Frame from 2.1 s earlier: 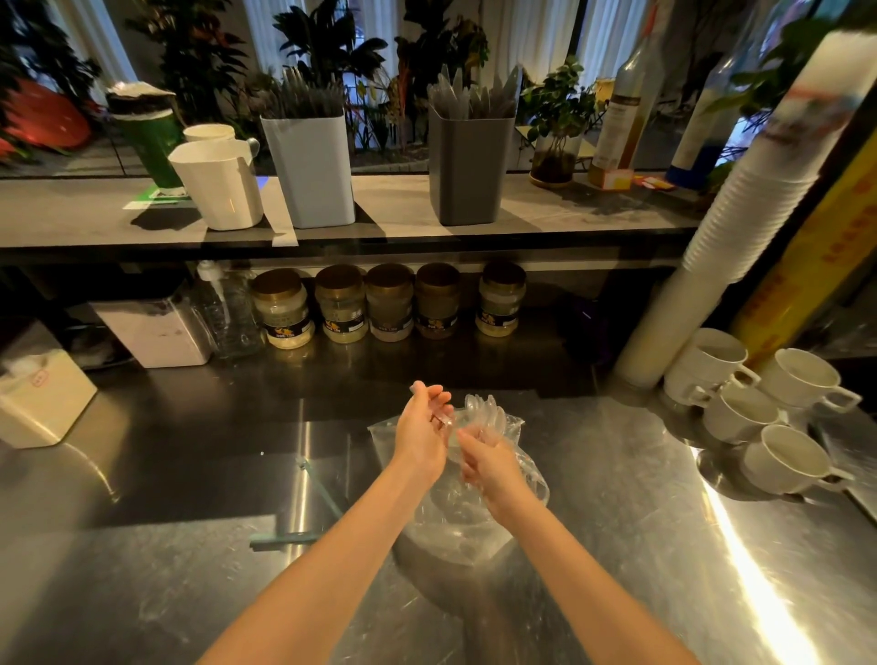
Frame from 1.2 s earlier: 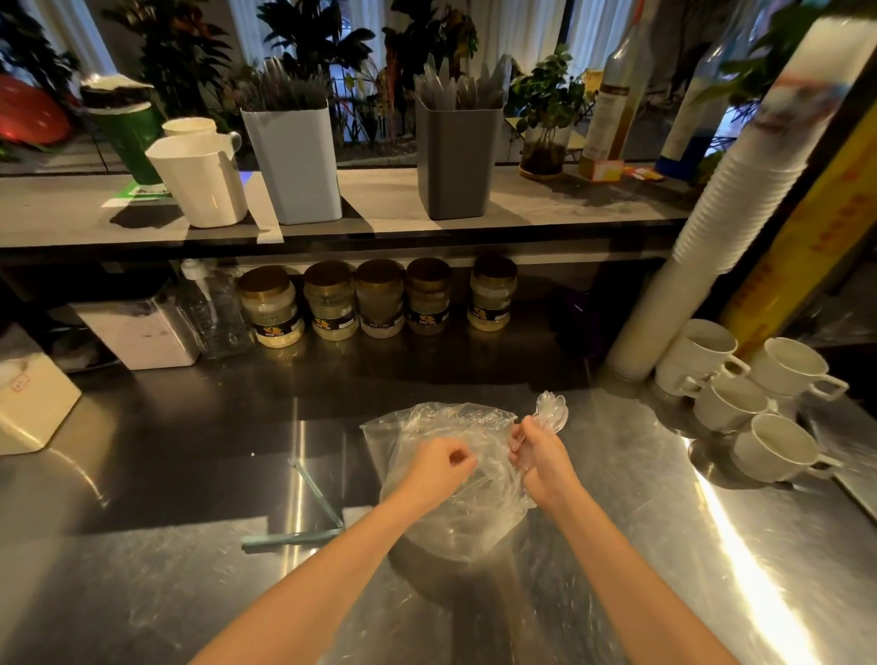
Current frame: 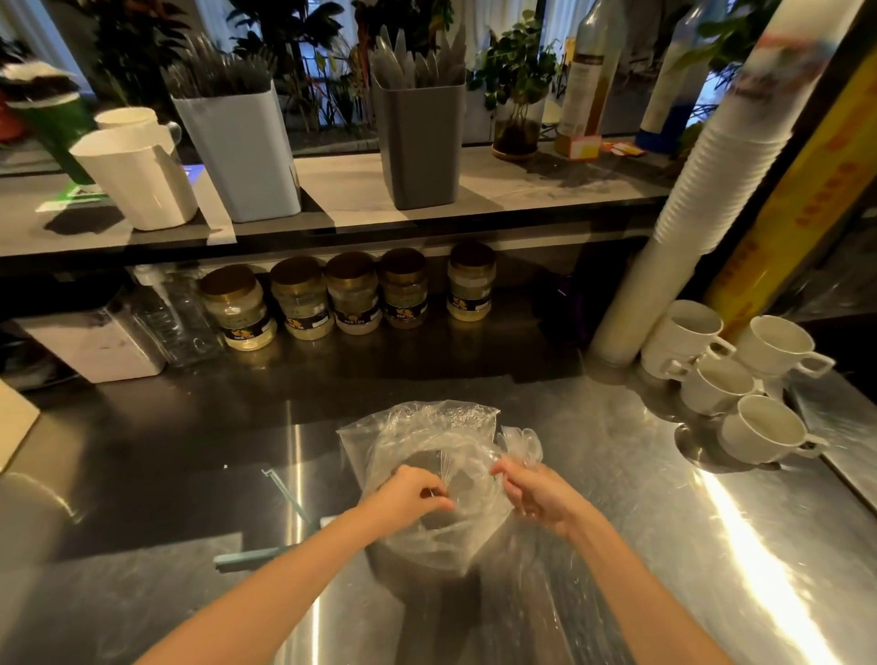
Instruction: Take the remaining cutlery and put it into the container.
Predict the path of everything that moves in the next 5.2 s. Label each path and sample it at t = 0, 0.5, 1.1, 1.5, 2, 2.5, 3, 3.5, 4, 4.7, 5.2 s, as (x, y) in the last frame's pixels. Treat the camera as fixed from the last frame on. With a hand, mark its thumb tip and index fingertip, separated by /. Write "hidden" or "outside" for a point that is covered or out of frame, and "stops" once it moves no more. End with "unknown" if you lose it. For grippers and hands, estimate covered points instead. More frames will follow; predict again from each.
clear plastic bag: (436, 480) (433, 458) (445, 472) (443, 457) (434, 440) (434, 440) (434, 440) (441, 437) (439, 462) (422, 446) (423, 455)
bunch of clear plastic spoons: (521, 451) (490, 445) (503, 450) (510, 428) (507, 422) (468, 438) (528, 449) (558, 389) (519, 412) (503, 418) (500, 443)
left hand: (454, 503)/(451, 502) (461, 460)/(448, 456) (451, 469)/(445, 480) (443, 471)/(451, 480) (429, 450)/(439, 461) (423, 500)/(403, 489) (453, 448)/(458, 433) (409, 451)/(412, 447) (376, 438)/(354, 441) (454, 497)/(452, 497) (422, 511)/(433, 477)
right hand: (492, 465)/(486, 479) (475, 461)/(485, 472) (488, 464)/(497, 475) (489, 440)/(484, 449) (473, 428)/(472, 441) (430, 447)/(416, 469) (503, 438)/(494, 446) (529, 385)/(532, 399) (495, 423)/(503, 433) (477, 426)/(479, 437) (474, 455)/(478, 468)

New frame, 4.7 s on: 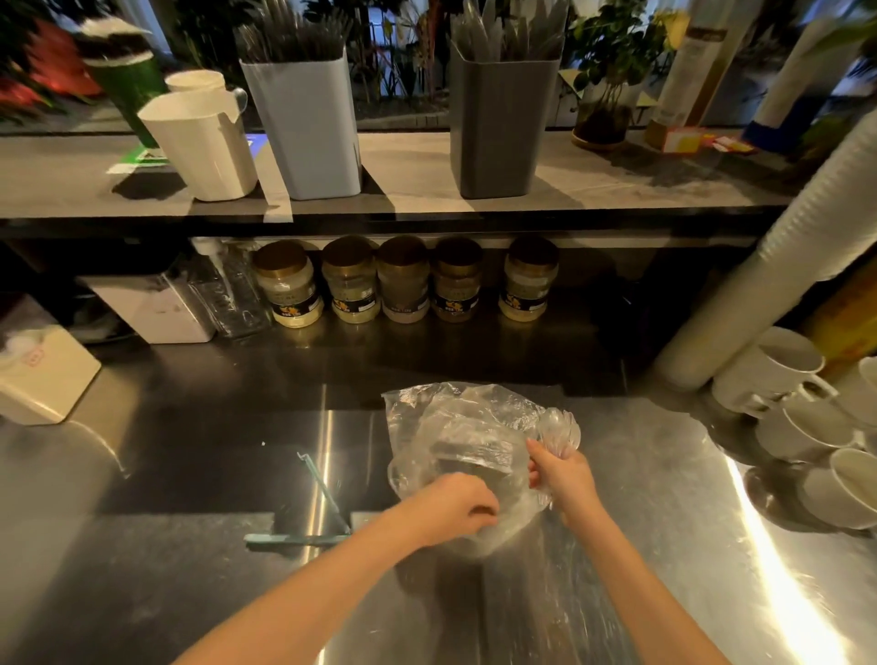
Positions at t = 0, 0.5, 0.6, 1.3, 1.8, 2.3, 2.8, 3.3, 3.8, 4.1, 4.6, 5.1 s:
clear plastic bag: (463, 455) (461, 460) (461, 459) (456, 486) stops
bunch of clear plastic spoons: (555, 439) (547, 465) (548, 464) (522, 451) (490, 474) (441, 483) (358, 425) (232, 348) (96, 82) outside (171, 74) hidden
left hand: (493, 517)/(490, 514) (455, 521)/(469, 486) (465, 522)/(474, 495) (491, 432)/(495, 433) (508, 434)/(489, 380) (455, 440)/(453, 460) (373, 390)/(343, 367) (249, 322)/(246, 295) (99, 62)/(113, 54) outside (170, 48)/(169, 52) (185, 93)/(203, 96)
right hand: (525, 443)/(526, 456) (517, 473)/(521, 489) (518, 472)/(520, 488) (487, 448)/(466, 443) (449, 495)/(447, 493) (405, 511)/(399, 492) (332, 456)/(328, 429) (180, 388)/(196, 333) (80, 141)/(76, 98) (95, 27)/outside (159, 107)/(173, 88) (168, 117)/(179, 85)

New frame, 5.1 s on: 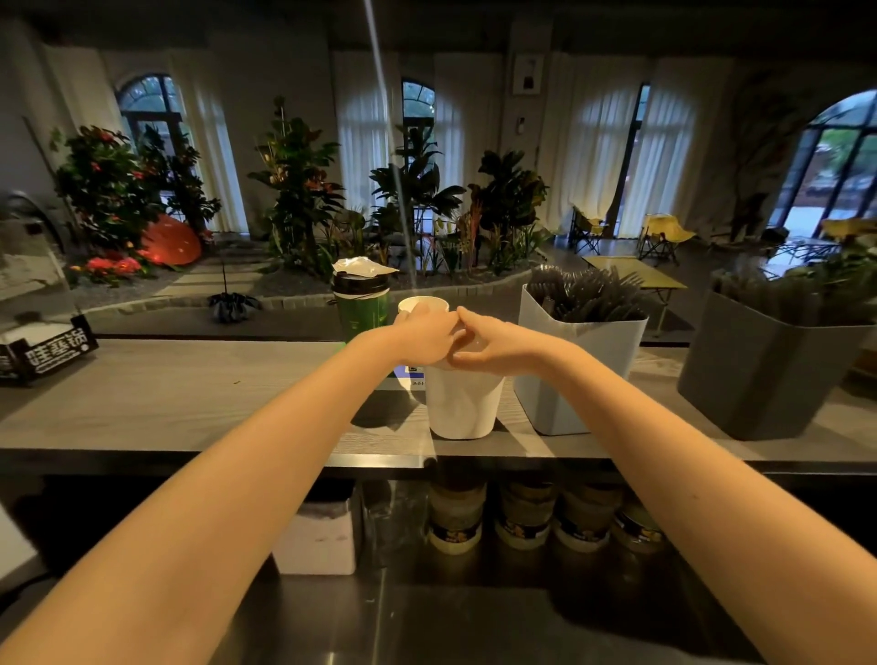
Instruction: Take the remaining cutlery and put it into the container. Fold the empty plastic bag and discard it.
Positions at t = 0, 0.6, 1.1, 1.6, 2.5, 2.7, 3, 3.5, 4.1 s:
left hand: (449, 330)/(451, 329) (455, 307)/(453, 334) (592, 537)/(605, 550) outside outside outside (707, 658)/(701, 647) outside outside
right hand: (448, 359)/(446, 324) (468, 322)/(464, 313) (681, 587)/(664, 577) outside outside outside outside outside outside

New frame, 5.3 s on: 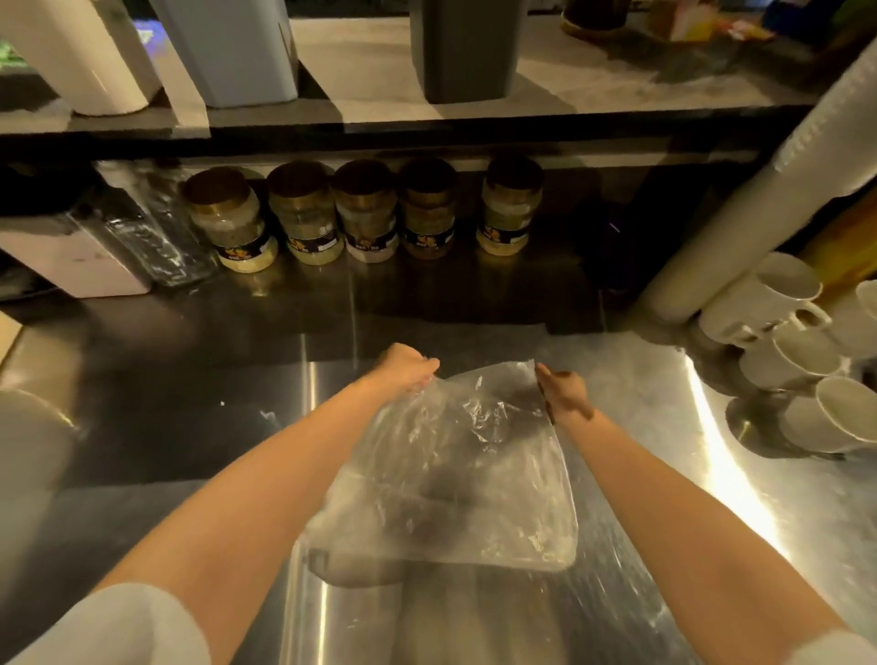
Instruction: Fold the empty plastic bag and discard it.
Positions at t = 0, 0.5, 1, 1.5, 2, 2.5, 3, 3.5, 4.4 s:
clear plastic bag: (455, 473) (445, 450) (452, 440) (458, 440) (459, 417) (474, 410) (467, 427) (445, 421) (450, 459)
left hand: (436, 362)/(427, 382) (324, 336)/(335, 339) (435, 362)/(434, 322) (439, 414)/(425, 365) (429, 376)/(397, 355) (416, 356)/(399, 373) (410, 372)/(393, 376) (366, 340)/(370, 341) (362, 413)/(350, 371)
right hand: (536, 366)/(539, 383) (574, 367)/(576, 380) (477, 375)/(490, 345) (482, 421)/(495, 381) (474, 365)/(478, 335) (559, 401)/(587, 398) (559, 419)/(560, 423) (551, 395)/(561, 366) (539, 439)/(563, 411)

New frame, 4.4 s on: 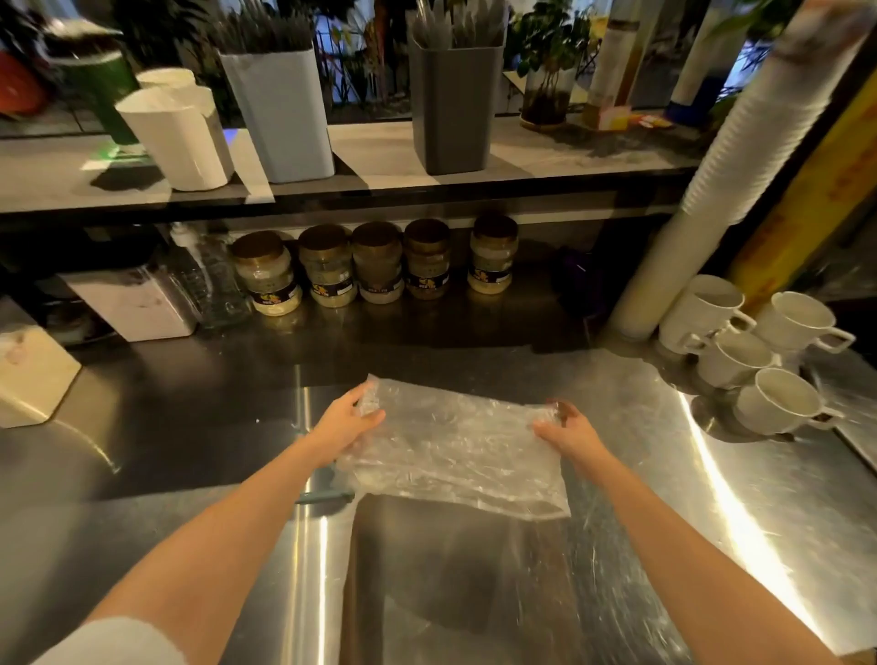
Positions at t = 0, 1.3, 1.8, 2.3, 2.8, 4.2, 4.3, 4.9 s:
clear plastic bag: (459, 450) (448, 439) (434, 430) (446, 437) (453, 450) (434, 436) (429, 443) (442, 468)
left hand: (383, 413)/(371, 383) (449, 475)/(445, 418) (457, 432)/(425, 422) (417, 422)/(382, 408) (414, 427)/(402, 426) (382, 388)/(379, 397) (378, 394)/(375, 395) (442, 452)/(436, 406)
right hand: (533, 425)/(551, 406) (464, 451)/(470, 413) (470, 399)/(472, 377) (478, 410)/(521, 420) (490, 441)/(487, 447) (478, 410)/(483, 405) (473, 437)/(484, 406) (440, 473)/(457, 413)

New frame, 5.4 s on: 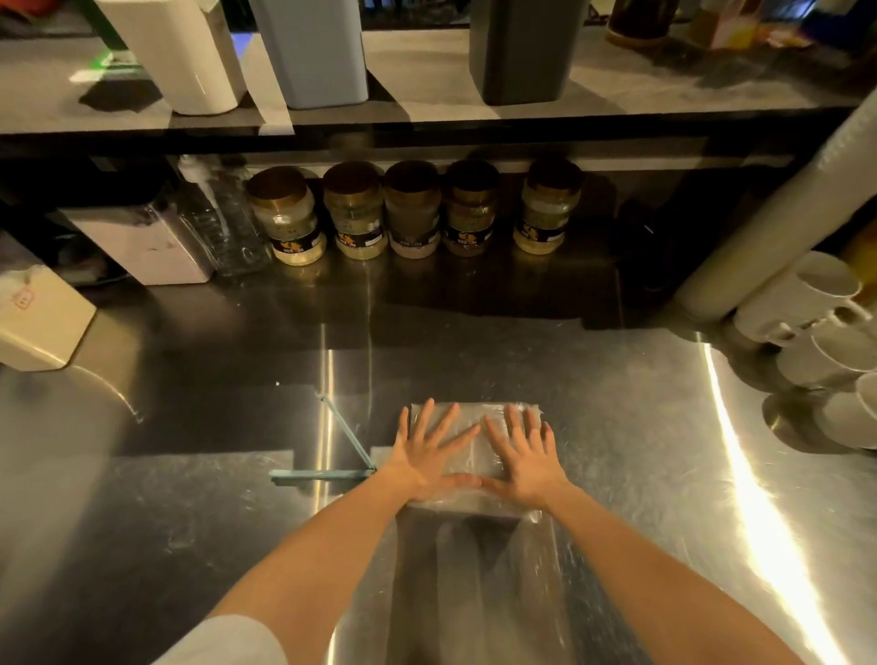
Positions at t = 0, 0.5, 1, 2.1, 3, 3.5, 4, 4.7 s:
clear plastic bag: (474, 455) (475, 458) (480, 436) (482, 440) (479, 438) (476, 439) (475, 438) (489, 448)
left hand: (478, 478)/(476, 422) (473, 469)/(472, 423) (449, 442)/(451, 429) (446, 427)/(430, 457) (460, 438)/(481, 414) (466, 446)/(478, 411) (472, 457)/(478, 417) (491, 445)/(476, 437)
right hand: (474, 475)/(487, 413) (477, 479)/(484, 415) (495, 444)/(489, 440) (524, 421)/(535, 451) (489, 472)/(482, 425) (480, 449)/(495, 423) (475, 453)/(488, 413) (499, 446)/(521, 397)

